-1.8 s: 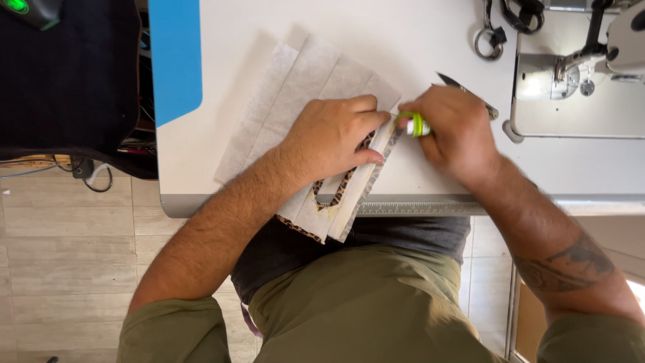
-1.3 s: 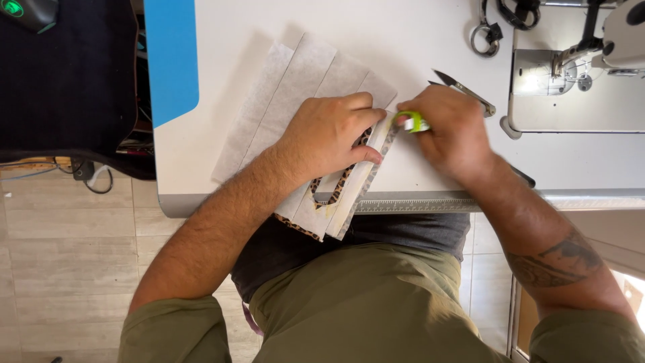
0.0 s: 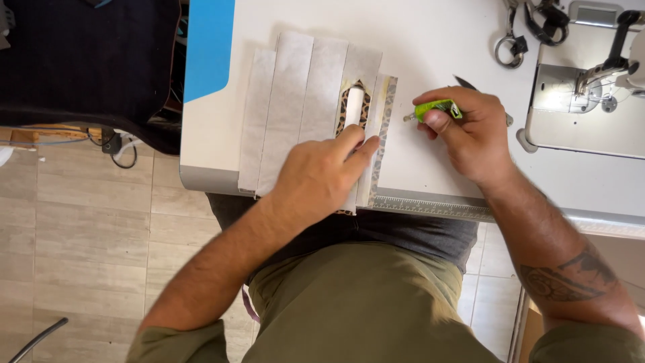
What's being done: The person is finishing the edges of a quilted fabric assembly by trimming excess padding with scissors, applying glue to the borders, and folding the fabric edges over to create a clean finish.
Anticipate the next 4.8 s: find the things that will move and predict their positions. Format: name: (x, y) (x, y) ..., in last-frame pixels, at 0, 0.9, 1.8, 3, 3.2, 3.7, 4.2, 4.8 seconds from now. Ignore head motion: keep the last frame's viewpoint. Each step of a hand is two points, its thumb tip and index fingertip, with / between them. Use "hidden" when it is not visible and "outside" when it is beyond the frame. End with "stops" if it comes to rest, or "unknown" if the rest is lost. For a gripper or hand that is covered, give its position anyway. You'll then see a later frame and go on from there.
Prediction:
white quilted fabric piece with leopard trim: (314, 119) (313, 124) (310, 112) (306, 113) (307, 111) stops
green glue tube: (437, 110) (392, 120) (433, 82) (381, 108) (411, 83) (376, 151) (376, 141) (379, 167)
left hand: (360, 158)/(375, 140) (373, 167)/(372, 150) (366, 146)/(364, 143) (365, 193)/(365, 168) (364, 189)/(364, 166) (360, 199)/(356, 181) (358, 201)/(357, 181) (352, 212)/(349, 200)
right hand: (424, 110)/(416, 105) (400, 108)/(380, 111) (418, 74)/(411, 71) (391, 97)/(369, 98) (394, 77)/(388, 75) (364, 143)/(368, 139) (378, 131)/(369, 132) (370, 158)/(364, 158)

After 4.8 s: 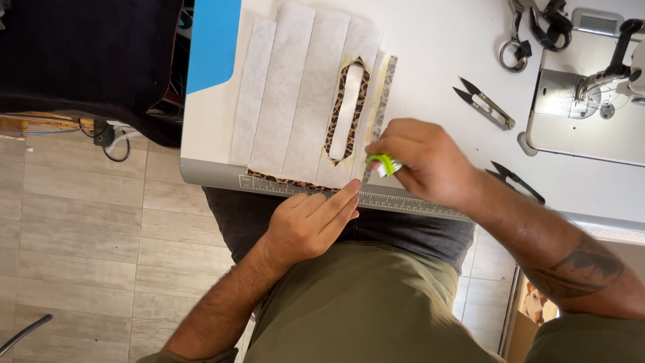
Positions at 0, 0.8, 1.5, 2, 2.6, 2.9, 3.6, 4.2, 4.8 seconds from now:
green glue tube: (385, 164) (374, 157) (372, 190) (418, 170) (379, 191) (381, 186) (380, 186) (374, 192) (384, 170)
left hand: (357, 208)/(355, 197) (356, 205)/(356, 191) (336, 197)/(337, 186) (336, 197)/(337, 186) (346, 194)/(345, 181) stops
right hand: (376, 155)/(370, 155) (373, 145)/(367, 149) (356, 181)/(359, 178) (408, 175)/(397, 159) (365, 184)/(366, 180) (370, 179)/(370, 177) (367, 177)/(369, 175) (367, 179)/(363, 180) (373, 165)/(373, 163)

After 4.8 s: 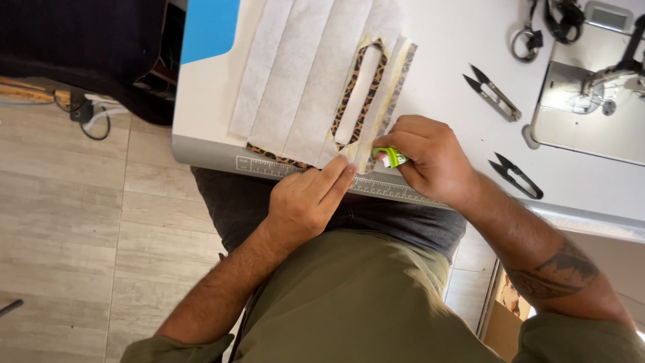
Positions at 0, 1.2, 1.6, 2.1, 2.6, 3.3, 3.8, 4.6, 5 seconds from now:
white quilted fabric piece with leopard trim: (321, 79) (335, 73) (337, 71) (346, 68) (346, 71) stops
green glue tube: (391, 156) (415, 111) (404, 111) (403, 106) (424, 80) (417, 65) (423, 44) (436, 31) (427, 39)
right hand: (380, 150)/(380, 149) (411, 103)/(403, 102) (403, 103)/(395, 102) (410, 103)/(394, 91) (440, 80)/(413, 63) (429, 66)/(410, 60) (432, 47)/(418, 40) (440, 37)/(427, 33) (438, 45)/(429, 40)

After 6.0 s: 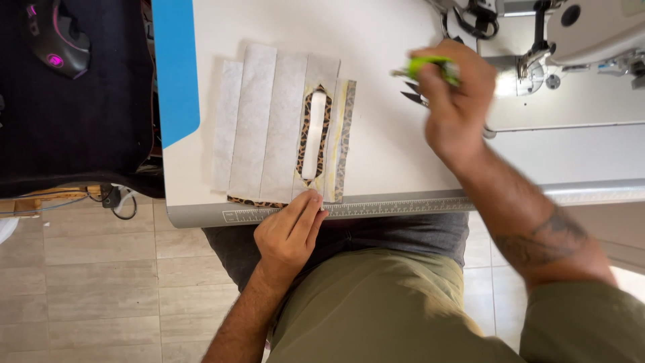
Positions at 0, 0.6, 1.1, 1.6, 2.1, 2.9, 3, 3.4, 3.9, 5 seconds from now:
white quilted fabric piece with leopard trim: (283, 127) (264, 135) (264, 135) (264, 135) (264, 135) (264, 135) (264, 135) (261, 134) (283, 121) (260, 144)
green glue tube: (431, 69) (415, 226) (491, 184) (423, 217) (404, 201) (398, 195) (429, 133) (388, 48) (370, 65) (370, 65)
small yellow glue cap: hidden (291, 243) (321, 228) (356, 210) (363, 208) (372, 205) (394, 142) (361, 61) (366, 41) (366, 41)
large black-handled tailor scissors: (464, 15) (464, 15) (464, 15) (464, 15) (464, 15) (464, 15) (464, 15) (464, 15) outside (419, 259)
left hand: (326, 208)/(319, 197) (292, 227)/(300, 177) (397, 277)/(415, 277) (348, 189)/(361, 187) (376, 214)/(372, 209) (361, 229)/(359, 218) (320, 209)/(321, 217) (297, 203)/(315, 198) (254, 135)/(249, 113) (302, 196)/(306, 210)
right hand: (424, 63)/(411, 59) (393, 231)/(395, 207) (472, 176)/(479, 162) (409, 213)/(404, 192) (392, 202)/(373, 195) (391, 190)/(390, 178) (415, 131)/(422, 120) (381, 46)/(386, 35) (423, 15)/outside (426, 263)/(414, 232)

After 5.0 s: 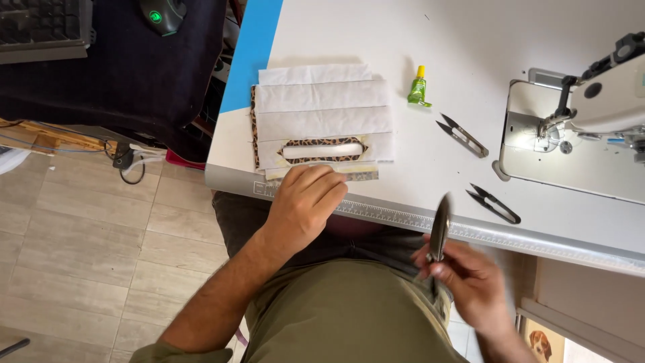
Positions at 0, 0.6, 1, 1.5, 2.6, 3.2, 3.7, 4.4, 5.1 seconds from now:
large black-handled tailor scissors: (436, 252) (409, 203) (408, 202) (492, 106) (485, 74) stops
left hand: (340, 179)/(341, 192) (355, 167)/(357, 170) (358, 178)/(356, 175) (346, 160)/(354, 175) (355, 172)/(354, 174) (352, 162)/(350, 167) (348, 165)/(348, 164) (347, 174)/(347, 167) (329, 175)/(328, 175)
right hand: (432, 270)/(425, 242) (419, 215)/(412, 205) (418, 215)/(411, 204) (490, 116)/(493, 111) (372, 170)/(375, 171) (377, 168)/(379, 172) (373, 169)/(381, 171) (370, 191)/(364, 177) (368, 191)/(365, 174)

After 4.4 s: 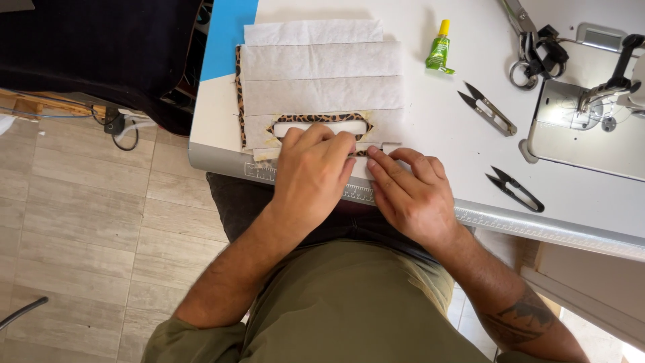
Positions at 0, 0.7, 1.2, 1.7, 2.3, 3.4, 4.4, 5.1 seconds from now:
white quilted fabric piece with leopard trim: (319, 89) (319, 89) (315, 91) (313, 90) (308, 92) (305, 93) (300, 91) (298, 91)
left hand: (348, 157)/(348, 151) (327, 160)/(326, 159) (321, 153)/(318, 144) (322, 155)/(316, 150) (294, 166)/(294, 155) (296, 161)/(291, 146) (274, 174)/(270, 161) (272, 168)/(256, 155)
right hand: (375, 178)/(368, 163) (372, 178)/(369, 157) (372, 176)/(372, 154) (359, 191)/(355, 171) (344, 182)/(340, 162) (342, 179)/(342, 158) (317, 186)/(315, 162) (317, 183)/(315, 160)

